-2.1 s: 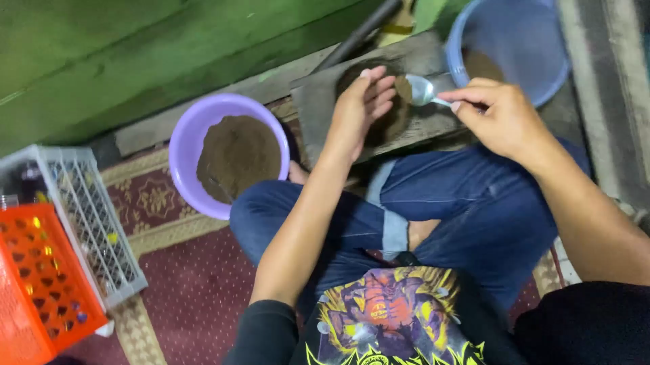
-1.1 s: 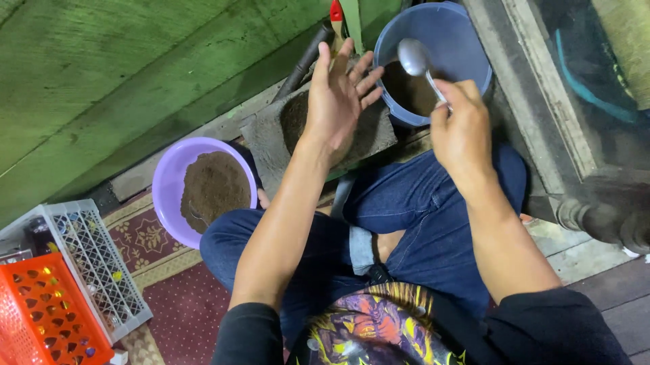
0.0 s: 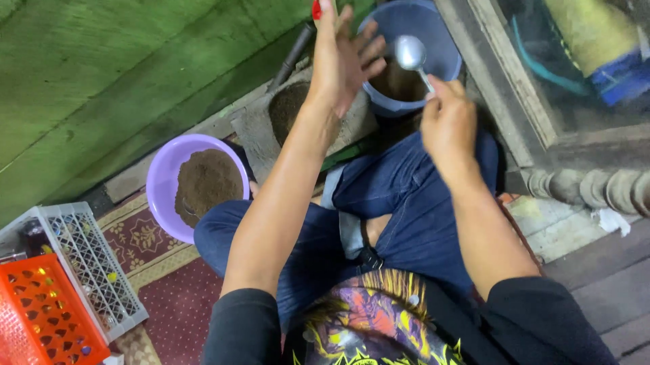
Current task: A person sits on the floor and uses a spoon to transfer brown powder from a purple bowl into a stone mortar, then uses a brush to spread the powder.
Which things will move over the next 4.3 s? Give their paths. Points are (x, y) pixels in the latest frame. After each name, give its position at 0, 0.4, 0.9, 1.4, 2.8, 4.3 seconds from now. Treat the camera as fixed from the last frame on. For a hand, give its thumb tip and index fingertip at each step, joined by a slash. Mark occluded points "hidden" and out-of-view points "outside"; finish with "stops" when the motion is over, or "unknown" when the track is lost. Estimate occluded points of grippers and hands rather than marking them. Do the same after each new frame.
shiny metal spoon: (419, 69) (415, 46) (413, 63) (405, 65) hidden (399, 83)
left hand: (320, 11)/(347, 7) (282, 44)/(304, 19) (249, 97)/(265, 69) (208, 89)/(202, 76) (203, 92)/(208, 83) (197, 100)/(208, 88)
right hand: (436, 98)/(427, 77) (433, 54)/(427, 50) (421, 72)/(423, 81) (423, 71)/(419, 69) (422, 82)/(423, 90) (415, 93)/(410, 96)

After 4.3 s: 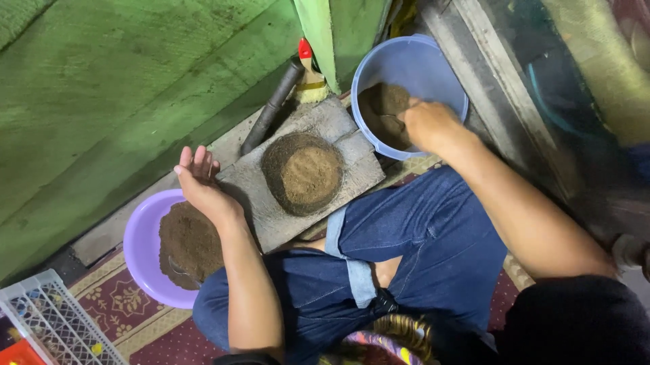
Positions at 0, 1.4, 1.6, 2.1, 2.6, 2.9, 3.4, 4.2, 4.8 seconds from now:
shiny metal spoon: (397, 117) (404, 107) (423, 94) (391, 113) (415, 103) (426, 130) (431, 122) (305, 187) (326, 183)
left hand: (177, 170)/(187, 150) (176, 172)/(188, 153) (178, 172)/(188, 152) (179, 174)/(189, 154) (177, 171)/(186, 152) (187, 178)/(182, 161) (155, 253)/(153, 230) (131, 274)/(124, 253) (163, 241)/(160, 222)
right hand: (416, 128)/(409, 129) (441, 113)/(424, 117) (465, 106)/(444, 102) (411, 124)/(401, 122) (444, 114)/(430, 105) (455, 162)/(442, 138) (457, 144)/(441, 125) (335, 187)/(311, 182) (350, 185)/(350, 184)

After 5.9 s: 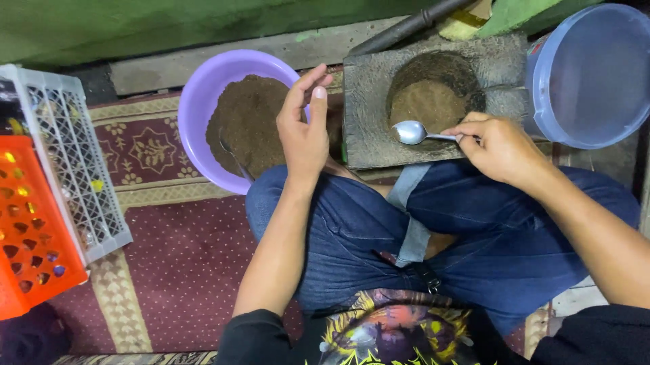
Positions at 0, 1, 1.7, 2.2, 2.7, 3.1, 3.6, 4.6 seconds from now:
shiny metal spoon: (429, 136) (525, 80) (250, 87) (255, 93) (263, 92) (276, 110) (291, 116) (291, 116)
dark metal spoon: (236, 159) (236, 159) (236, 159) (233, 157) (214, 155) (214, 157) (218, 155) (225, 152)
dark metal pestle rod: (408, 27) (408, 27) (408, 27) (408, 27) (408, 27) (408, 27) (408, 27) (388, 36)
left hand: (318, 89)/(324, 68) (234, 116)/(232, 88) (187, 184)/(182, 169) (261, 177)/(246, 185) (210, 178)/(206, 183) (194, 184)/(191, 185) (105, 144)/(108, 82) (338, 35)/(349, 24)
right hand: (464, 136)/(444, 134) (546, 120)/(544, 98) (272, 85)/(269, 79) (280, 94)/(269, 85) (290, 90)/(281, 83) (302, 102)/(297, 84) (204, 103)/(195, 123) (445, 9)/(420, 2)

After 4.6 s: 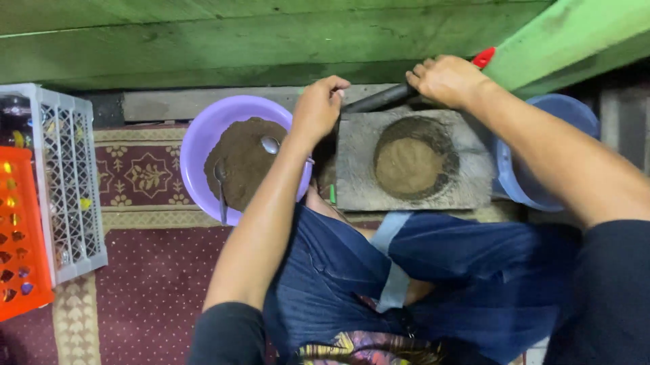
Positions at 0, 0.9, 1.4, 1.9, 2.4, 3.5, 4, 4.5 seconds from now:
dark metal pestle rod: (381, 98) (363, 105) (361, 103) (352, 107) stops
red-tipped paintbrush: (473, 66) (473, 66) (452, 83) (461, 73) (419, 154) (434, 160) (415, 151) (505, 123)
left hand: (338, 93)/(348, 86) (343, 112)/(344, 99) (324, 105)/(331, 102) (352, 163)/(332, 128) (320, 190)/(306, 163) (326, 181)/(319, 157) (331, 180)/(319, 158) (341, 164)/(312, 141)
right hand: (429, 83)/(409, 75) (394, 111)/(396, 104) (463, 101)/(466, 100) (494, 81)/(493, 81) (433, 157)/(437, 157) (454, 149)/(459, 146) (437, 136)/(442, 132) (520, 121)/(525, 118)

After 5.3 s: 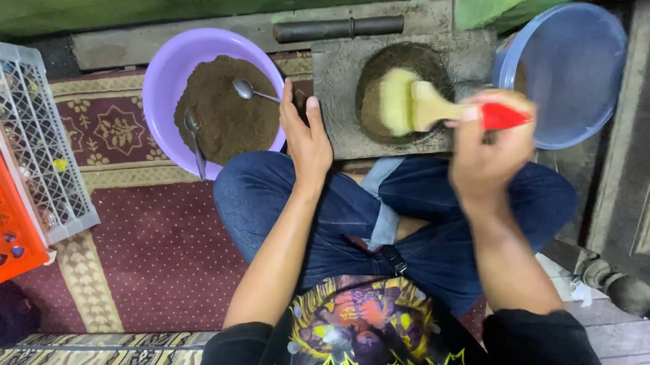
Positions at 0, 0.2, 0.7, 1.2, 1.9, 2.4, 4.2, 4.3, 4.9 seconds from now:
red-tipped paintbrush: (439, 107) (430, 92) (477, 120) (402, 143) (500, 93) (369, 145) (351, 62) (452, 62) (454, 60)
left hand: (309, 102)/(287, 83) (307, 102)/(288, 81) (341, 117)/(311, 89) (337, 119)/(311, 93) (325, 116)/(308, 93) (294, 119)/(300, 95) (292, 114)/(299, 92) (293, 109)/(297, 89) (291, 115)/(298, 93)
right hand: (475, 107)/(483, 101) (443, 87)/(448, 80) (518, 122)/(523, 116) (422, 144)/(421, 135) (536, 94)/(538, 87) (390, 141)/(392, 134) (398, 34)/(395, 53) (394, 36)/(393, 56) (406, 42)/(414, 56)

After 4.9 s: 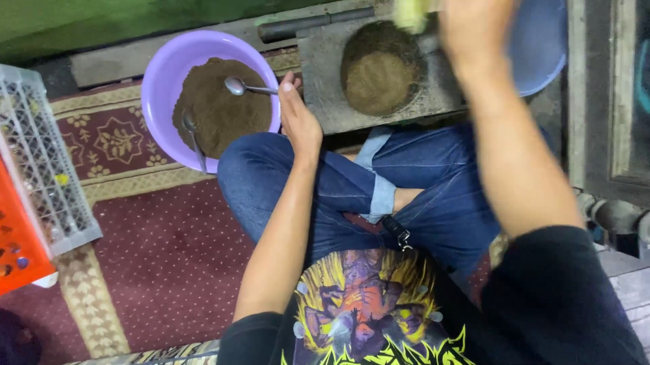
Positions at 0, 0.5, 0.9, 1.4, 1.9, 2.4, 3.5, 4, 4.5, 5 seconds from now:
red-tipped paintbrush: (421, 8) (437, 40) (447, 63) (459, 87) (329, 33) (330, 58) (416, 98) (403, 21) outside outside

